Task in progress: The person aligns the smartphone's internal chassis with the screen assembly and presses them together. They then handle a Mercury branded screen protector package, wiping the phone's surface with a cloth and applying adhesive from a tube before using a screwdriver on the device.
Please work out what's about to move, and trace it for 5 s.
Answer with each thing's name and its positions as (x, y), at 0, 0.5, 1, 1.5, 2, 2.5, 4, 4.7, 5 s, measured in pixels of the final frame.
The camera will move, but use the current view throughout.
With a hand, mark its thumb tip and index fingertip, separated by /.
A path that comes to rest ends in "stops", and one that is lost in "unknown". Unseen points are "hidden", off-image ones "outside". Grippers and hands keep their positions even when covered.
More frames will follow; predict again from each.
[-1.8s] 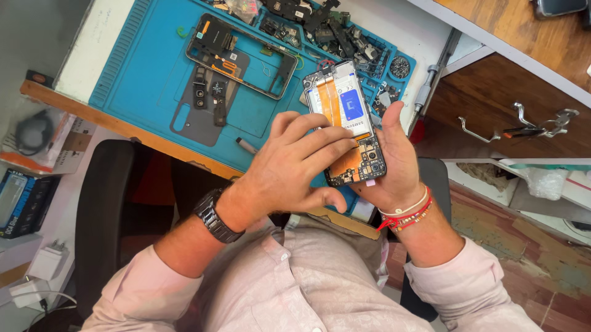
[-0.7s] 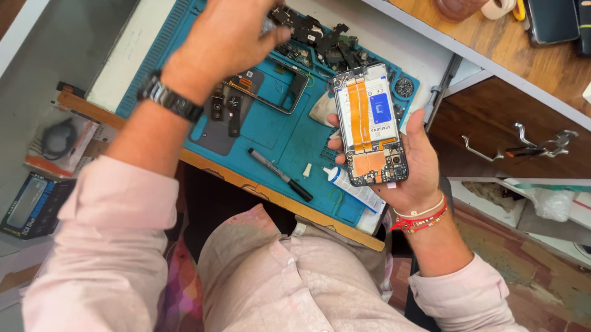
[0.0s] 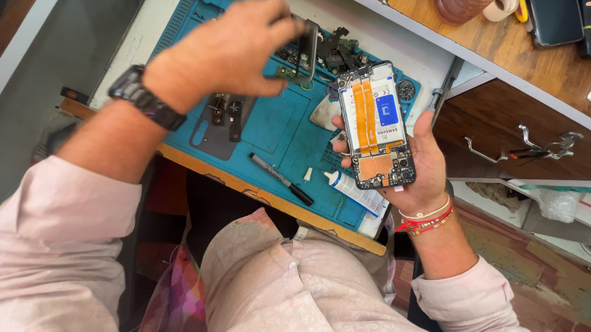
phone screen assembly with battery and orange flex cables: (376, 125) (377, 120) (380, 114) (376, 114) (372, 114) (354, 123) (298, 146) (285, 129) (283, 131)
hollow grey phone chassis frame: (277, 46) (279, 97) (281, 111) (291, 115) (285, 117) (326, 113) (294, 154) (283, 144) (282, 138)
left hand: (282, 82)/(301, 28) (256, 52)/(308, 51) (260, 67)/(310, 61) (264, 73)/(312, 67) (284, 78)/(291, 64) (340, 92)/(291, 52) (268, 120)/(325, 112) (262, 125)/(307, 100) (260, 122)/(310, 105)
right hand: (435, 108)/(356, 100) (415, 112)/(356, 98) (418, 110)/(360, 95) (415, 110)/(353, 104) (413, 109)/(351, 100) (382, 115)/(342, 109) (312, 175)/(334, 126) (298, 179)/(298, 147) (301, 172)/(303, 140)

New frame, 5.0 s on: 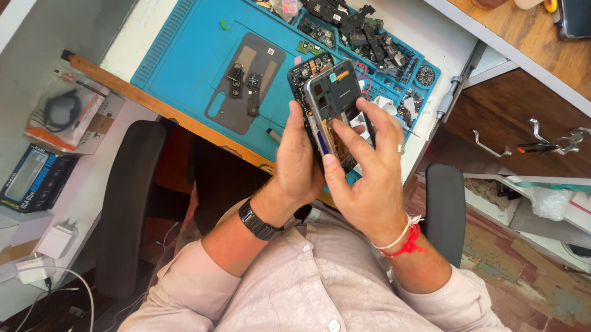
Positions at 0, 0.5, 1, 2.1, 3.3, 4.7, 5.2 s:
phone screen assembly with battery and orange flex cables: (312, 113) (319, 124) (322, 130) (319, 127) (314, 124) (320, 126) (321, 125)
hollow grey phone chassis frame: (340, 117) (338, 103) (328, 99) (332, 106) (330, 112) stops
left hand: (290, 101)/(344, 89) (289, 104)/(339, 96) (296, 103)/(336, 94) (295, 102)/(333, 94) (286, 100)/(326, 93) (291, 101)/(328, 95) (292, 102)/(325, 98)
right hand: (329, 157)/(337, 124) (338, 134)/(337, 104) (329, 135)/(328, 103) (333, 134)/(328, 101) (325, 135)/(326, 105) (326, 128)/(323, 100) (330, 128)/(322, 101)

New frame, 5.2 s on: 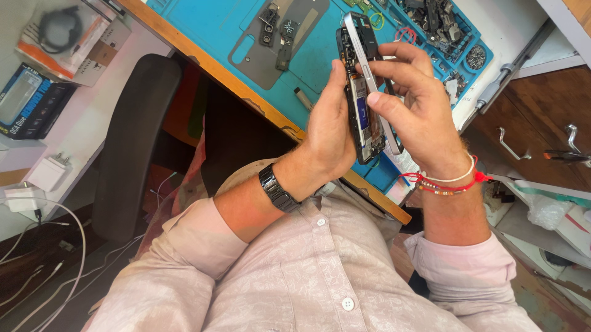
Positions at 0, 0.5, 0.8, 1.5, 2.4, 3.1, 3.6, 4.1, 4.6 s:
phone screen assembly with battery and orange flex cables: (359, 98) (358, 96) (363, 93) (365, 91) (379, 83) (361, 57) (347, 26) outside (355, 9)
hollow grey phone chassis frame: (373, 81) (371, 83) (371, 87) (371, 88) (381, 81) (361, 56) (348, 25) outside (356, 8)
white and orange screen protector package: hidden hidden hidden hidden hidden hidden hidden outside (398, 18)
left hand: (333, 66)/(371, 67) (334, 66)/(375, 65) (337, 64)/(378, 64) (335, 64)/(371, 39) (391, 44)/(389, 19) (360, 6)/(357, 13) outside outside outside
right hand: (372, 102)/(369, 70) (368, 107)/(365, 73) (362, 112)/(370, 77) (353, 117)/(364, 64) (355, 117)/(409, 53) (367, 124)/(384, 87) unknown

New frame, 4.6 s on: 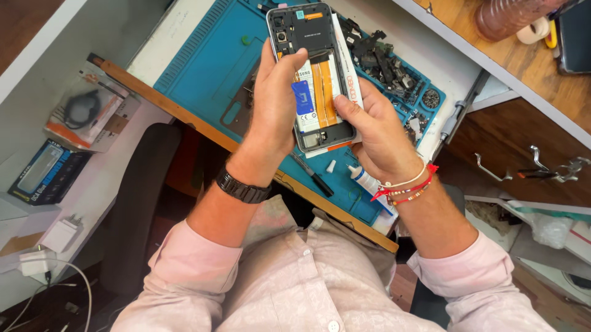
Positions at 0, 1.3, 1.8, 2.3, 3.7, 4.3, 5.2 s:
phone screen assembly with battery and orange flex cables: (311, 78) (206, 96) (276, 116) (285, 125) (293, 126) (191, 94) (198, 90)
hollow grey phone chassis frame: (311, 77) (206, 96) (275, 116) (285, 124) (294, 114) (169, 94) (176, 92)
small black speaker module: (264, 108) (264, 108) (264, 108) (264, 108) (264, 108) (264, 108) (285, 94)
left hand: (298, 53)/(302, 27) (143, 71)/(200, 48) (232, 85)/(282, 77) (239, 94)/(291, 87) (258, 97)/(306, 88) (134, 81)/(181, 49) (140, 81)/(182, 49)
right hand: (338, 98)/(327, 76) (379, 56)/(379, 50) (307, 174)/(298, 158) (315, 179)/(302, 164) (302, 184)/(288, 175) (301, 94)/(299, 78) (277, 82)/(274, 76)

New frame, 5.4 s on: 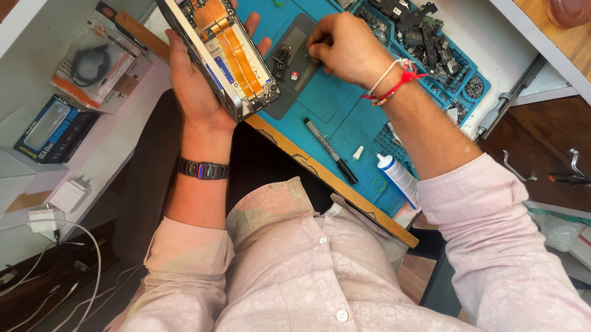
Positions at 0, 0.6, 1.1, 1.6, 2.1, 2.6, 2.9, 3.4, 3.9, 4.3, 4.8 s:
phone screen assembly with battery and orange flex cables: (224, 52) (227, 51) (226, 50) (228, 50) (228, 51) (227, 52) (226, 51) (228, 52) (228, 52) (228, 52) (264, 63)
hollow grey phone chassis frame: (202, 52) (204, 51) (208, 53) (208, 54) (210, 54) (211, 54) (209, 54) (213, 55) (212, 53) (211, 53) (230, 69)
small black speaker module: (319, 52) (329, 47) (337, 56) (335, 49) (336, 54) (336, 49) (339, 45) (332, 32) (334, 35) (322, 27) (346, 71)
left hand: (163, 35)/outside (163, 38)/(213, 2) (163, 38)/(212, 2) (163, 38)/(212, 2) (165, 38)/(213, 3) (165, 38)/(213, 3) (165, 38)/(213, 3) (168, 38)/(215, 4) (167, 37)/(216, 2) (165, 36)/(214, 2) (211, 38)/(259, 16)
right hand: (312, 49)/(312, 44) (317, 61)/(308, 45) (324, 44)/(308, 41) (320, 24)/(315, 44) (316, 40)/(316, 46) (326, 41)/(317, 41) (331, 22)/(320, 34) (321, 34)/(313, 27) (328, 34)/(312, 17) (307, 39)/(302, 15) (350, 74)/(351, 61)

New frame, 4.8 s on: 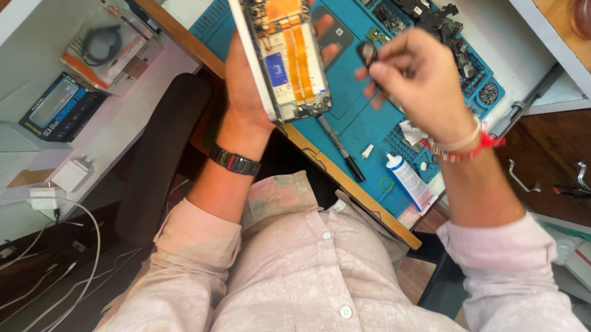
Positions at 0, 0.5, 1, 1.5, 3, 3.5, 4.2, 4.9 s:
phone screen assembly with battery and orange flex cables: (292, 51) (332, 83) (337, 87) (339, 88) (341, 85) (342, 87) (348, 86) (341, 87)
hollow grey phone chassis frame: (257, 53) (316, 73) (341, 78) (346, 79) (338, 80) (335, 81) (331, 81) (347, 79)
small black speaker module: (373, 66) (345, 134) hidden hidden (356, 140) (353, 143) (361, 142) (359, 138)
left hand: (241, 20)/(292, 2) (295, 41)/(350, 38) (307, 46)/(361, 57) (309, 49)/(349, 58) (292, 36)/(360, 25) (291, 40)/(359, 22) (296, 39)/(361, 24) (297, 39)/(360, 33)
right hand: (376, 70)/(379, 57) (346, 149)/(344, 138) (348, 152)/(341, 143) (356, 154)/(344, 144) (353, 152)/(359, 144) (360, 155)/(359, 147) (364, 158)/(360, 159) (381, 168)/(430, 123)

